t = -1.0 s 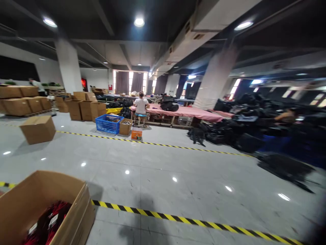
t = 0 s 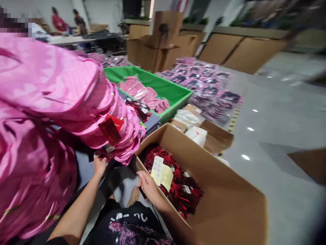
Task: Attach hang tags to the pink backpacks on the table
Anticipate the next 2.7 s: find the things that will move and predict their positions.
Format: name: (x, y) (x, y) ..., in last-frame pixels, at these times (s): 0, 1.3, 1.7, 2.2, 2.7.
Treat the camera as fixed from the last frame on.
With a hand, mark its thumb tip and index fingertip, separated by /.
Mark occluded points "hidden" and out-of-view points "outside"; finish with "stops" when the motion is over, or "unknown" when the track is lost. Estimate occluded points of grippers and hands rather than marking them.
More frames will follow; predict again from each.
black hang tag with white label: (95, 154) (78, 159) (88, 157) (114, 149) (116, 148)
left hand: (108, 154)/(105, 153) (88, 169)/(94, 167) (109, 162)/(113, 160) (110, 147)/(113, 149) (115, 162)/(118, 160)
right hand: (141, 172)/(136, 175) (122, 154)/(125, 152) (125, 149)/(126, 151) unknown

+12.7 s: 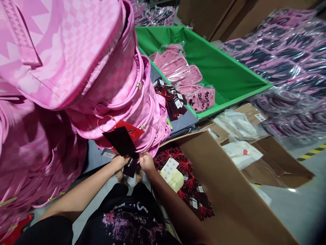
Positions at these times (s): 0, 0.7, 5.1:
black hang tag with white label: (131, 167) (132, 167) (133, 154)

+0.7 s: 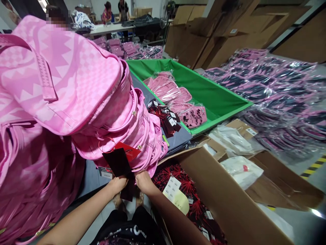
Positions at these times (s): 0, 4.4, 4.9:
black hang tag with white label: (130, 189) (132, 174) (125, 177)
right hand: (137, 175)/(132, 175) (140, 176)/(137, 172) (155, 170)/(153, 172)

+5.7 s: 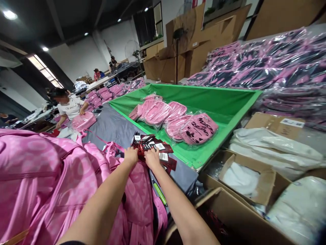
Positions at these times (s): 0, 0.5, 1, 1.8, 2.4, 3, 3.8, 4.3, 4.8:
thin red tag string: (142, 150) (139, 156) (147, 191) hidden outside outside outside outside outside
left hand: (137, 156)/(138, 152) (133, 155)/(135, 156) (151, 156)/(156, 154) unknown
right hand: (146, 155)/(145, 155) (158, 155)/(156, 156) (160, 179)/(160, 179) outside outside outside outside outside outside

